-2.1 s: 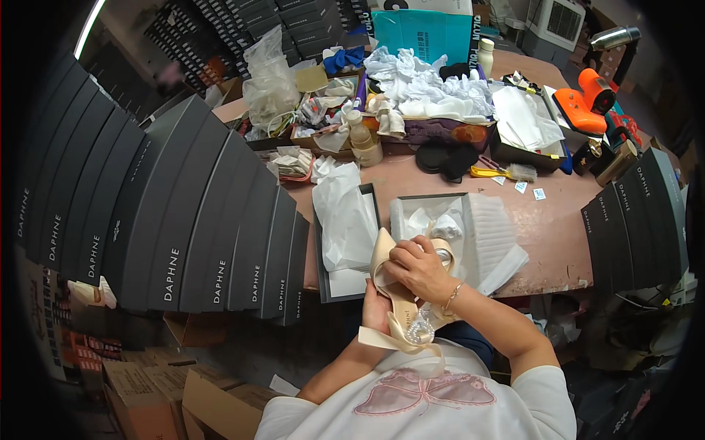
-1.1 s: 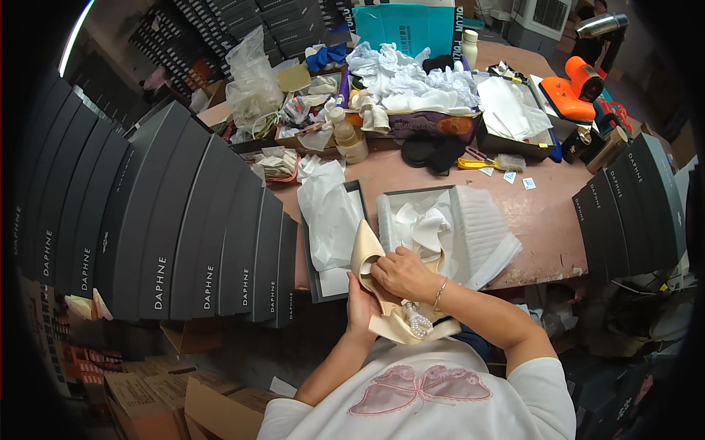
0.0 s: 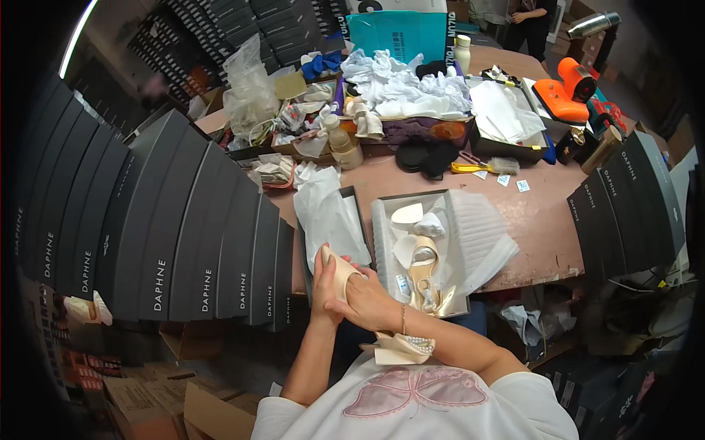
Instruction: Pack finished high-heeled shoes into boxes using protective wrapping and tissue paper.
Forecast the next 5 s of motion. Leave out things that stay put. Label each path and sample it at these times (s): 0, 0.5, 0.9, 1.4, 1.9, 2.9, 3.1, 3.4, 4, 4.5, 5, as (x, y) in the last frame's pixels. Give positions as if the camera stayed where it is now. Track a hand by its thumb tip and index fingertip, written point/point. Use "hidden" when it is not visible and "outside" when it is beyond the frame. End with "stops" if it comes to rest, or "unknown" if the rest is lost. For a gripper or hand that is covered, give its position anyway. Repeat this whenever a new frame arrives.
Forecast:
cream high-heeled shoe: (344, 277) (366, 284) (364, 313) (379, 315) (372, 289) (377, 299) (398, 313) (383, 294) (387, 302) (407, 311) (419, 268)
cream high-heeled shoe: (423, 273) (423, 273) (423, 273) (423, 273) (423, 273) (423, 273) (423, 273) (423, 273) (423, 273) (415, 233) (461, 265)
white card toe insert: (408, 213) (408, 213) (408, 213) (408, 213) (404, 210) (373, 288) (373, 281) (373, 270) hidden hidden hidden
crumpled tissue wad: (430, 224) (430, 224) (430, 224) (430, 224) (430, 224) (430, 224) (430, 224) (437, 220) (371, 272) (395, 264) hidden
left hand: (325, 257)/(329, 245) (347, 263)/(349, 249) (334, 259)/(339, 245) (345, 280)/(354, 266) (332, 271)/(372, 269) (355, 280)/(378, 272) (372, 287)/(392, 279) (364, 279)/(393, 279) (363, 276)/(396, 272) (380, 273)/(425, 279) (410, 267)/(424, 255)
right hand: (326, 303)/(341, 284) (357, 316)/(354, 293) (373, 317)/(362, 301) (349, 291)/(360, 280) (409, 215)/(409, 201) (386, 293)/(385, 278) (371, 278)/(366, 261) (428, 232)/(432, 218) (384, 282)/(385, 271) (402, 271)/(402, 220) (455, 272)/(453, 247)

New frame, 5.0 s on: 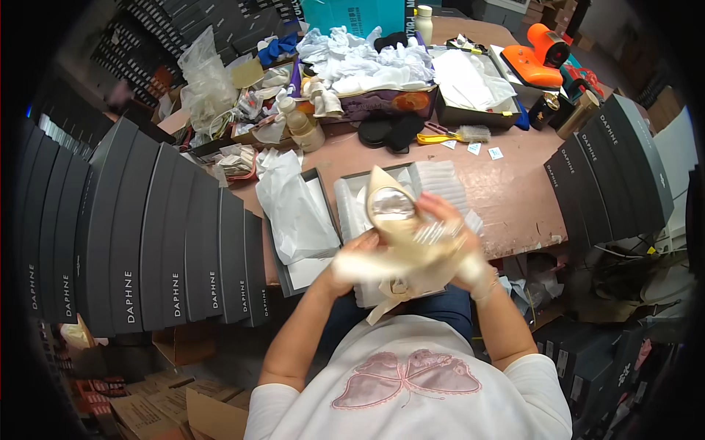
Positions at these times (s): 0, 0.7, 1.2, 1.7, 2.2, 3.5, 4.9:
cream high-heeled shoe: (388, 247) (391, 207) (351, 232) (369, 254) (373, 250) (384, 266) (378, 261)
cream high-heeled shoe: (424, 244) (452, 194) (405, 221) (415, 242) (481, 196) (475, 206) (475, 206)
white translucent shoe bag: (295, 211) (295, 211) (295, 211) (295, 211) (295, 211) (296, 239) (311, 257)
left hand: (378, 248)/(392, 233) (382, 248)/(387, 214) (364, 266)/(363, 230) (354, 231)/(380, 221) (363, 235)/(385, 224) (288, 257)/(284, 266) (320, 281)/(300, 256)
right hand: (425, 249)/(420, 223) (449, 233)/(450, 210) (413, 252)/(413, 230) (428, 227)/(410, 222) (479, 198)/(485, 179) (448, 242)/(419, 247) (430, 234)/(398, 238)

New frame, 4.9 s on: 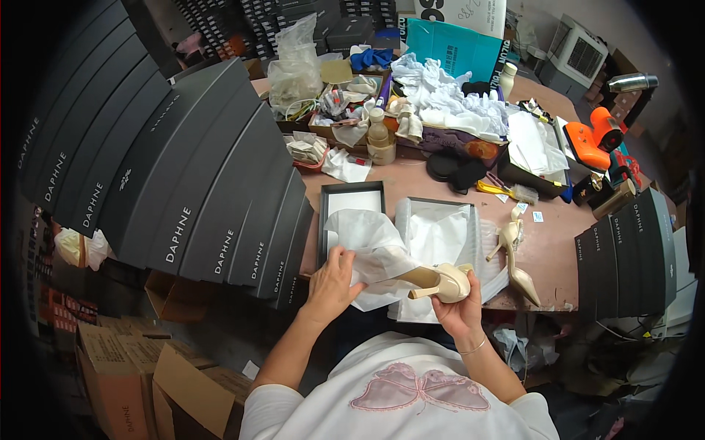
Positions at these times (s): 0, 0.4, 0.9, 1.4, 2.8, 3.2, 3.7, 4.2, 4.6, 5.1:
cream high-heeled shoe: (430, 279) (427, 277) (422, 258) (411, 245) (436, 273) (442, 294) stops
cream high-heeled shoe: (512, 258) (512, 258) (512, 258) (512, 258) (512, 258) (546, 240) (508, 277) (495, 337) (469, 303) (465, 272)
white translucent shoe bag: (374, 258) (382, 261) (411, 244) (408, 238) (468, 264) (446, 297) stops
white translucent shoe bag: hidden hidden hidden hidden (423, 190) (420, 222) (431, 237) (431, 237) (415, 231) (427, 225)
left hand: (362, 285)/(352, 256) (369, 267)/(370, 256) (447, 321)/(447, 312) (362, 313)/(356, 279) (456, 228)/(456, 221) (449, 276)/(451, 260) (487, 314)/(487, 294) (476, 319)/(492, 291) (431, 206)/(431, 195) (424, 222)/(430, 206)
right hand: (473, 270)/(445, 266) (475, 275)/(445, 266) (437, 280)/(426, 267) (383, 297)/(383, 275) (437, 277)/(453, 255) (528, 271)/(537, 266) (546, 321)/(566, 268) (522, 345)/(508, 324) (519, 318)/(500, 295) (519, 279)/(490, 266)

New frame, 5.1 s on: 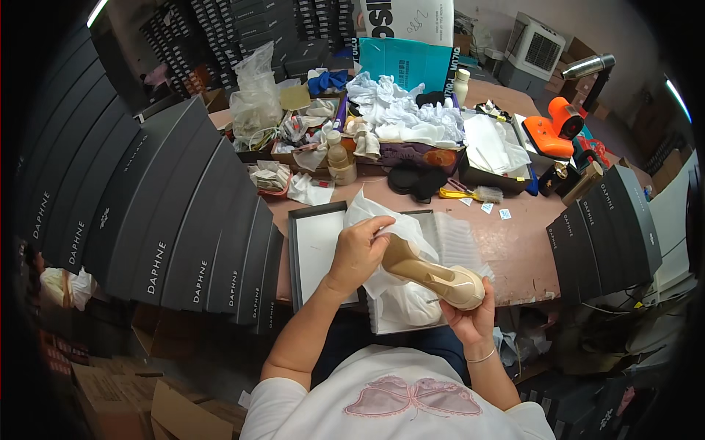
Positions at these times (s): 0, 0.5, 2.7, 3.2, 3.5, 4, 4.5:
cream high-heeled shoe: (435, 277) (438, 260) (473, 257) (498, 251) (486, 240) (409, 262) (418, 270)
white translucent shoe bag: (388, 236) (427, 238) (473, 249) (497, 240) (484, 234) (397, 262) (412, 266)
white ribbed foam sheet: (460, 242) (460, 242) (415, 272) (423, 266) (463, 255) stops
left hand: (386, 234)/(391, 218) (438, 298)/(442, 284) (401, 320)/(397, 319) (433, 296)/(420, 278) (424, 244)/(442, 251) (348, 247)/(349, 217) (374, 265)/(370, 254)
right hand: (490, 277)/(459, 269) (469, 282)/(454, 260) (415, 295)/(416, 282) (528, 211)/(528, 214) (458, 289)/(460, 283) (439, 308)/(446, 273) (467, 319)/(463, 320)

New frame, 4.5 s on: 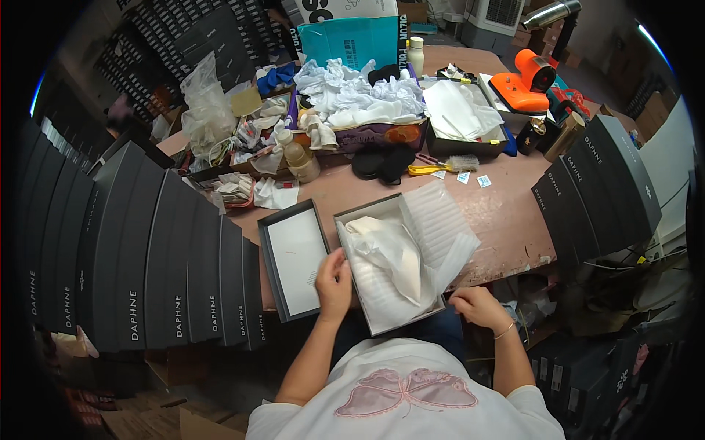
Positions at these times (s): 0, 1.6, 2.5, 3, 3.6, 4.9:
dark shoebox base: (390, 266) (602, 196) hidden hidden (629, 162) (629, 162)
dark shoebox lid: (298, 260) (569, 152) hidden hidden (646, 150) (646, 150)
dark shoebox lid: (119, 242) (119, 242) (119, 242) (95, 254) (377, 259) (298, 284)
dark shoebox base: (150, 253) (150, 253) (150, 253) (134, 272) (384, 267) (408, 256)
left hand: (348, 262)/(341, 251) (547, 198)/(523, 152) (382, 278)/(379, 255) (333, 293)/(327, 272) (333, 285)/(340, 279) (430, 319)/(434, 293)
right hand: (456, 301)/(453, 301) (614, 260)/(613, 224) unknown

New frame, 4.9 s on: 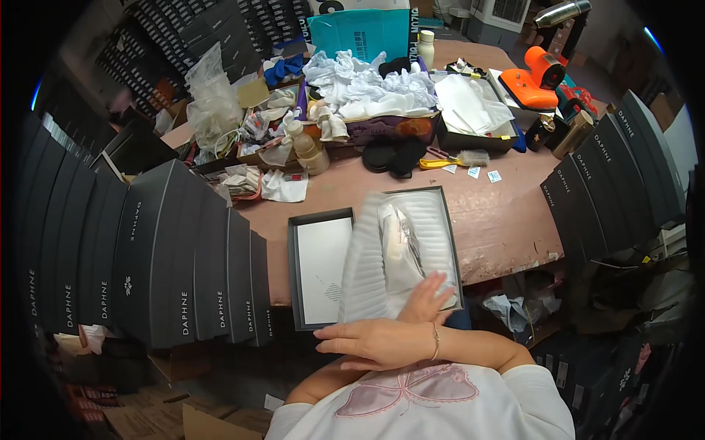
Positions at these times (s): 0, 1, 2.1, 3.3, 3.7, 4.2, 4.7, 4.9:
white ribbed foam sheet: (369, 258) (373, 227) stops
cream high-heeled shoe: (401, 247) (379, 282) (423, 235) (381, 318) (380, 320) (373, 307) (350, 302) (335, 270)
white translucent shoe bag: (403, 242) (376, 270) (293, 231) (300, 236) (300, 236) (300, 236) (300, 236) hidden
crumpled tissue wad: hidden hidden hidden (367, 298) (373, 307) (406, 256) hidden hidden
left hand: (443, 315)/(448, 288) (350, 277)/(361, 269) (342, 251)/(334, 240) (345, 302)/(383, 291) (346, 309)/(374, 292) (338, 294)/(368, 286) (339, 286)/(351, 277) (353, 273)/(338, 247)
right hand: (355, 342)/(346, 325) (388, 270)/(386, 257) (469, 250)/(465, 238) (376, 316)/(370, 299) (378, 326)/(372, 296) (406, 270)/(406, 249) (375, 296)/(380, 292) (394, 282)/(402, 276)

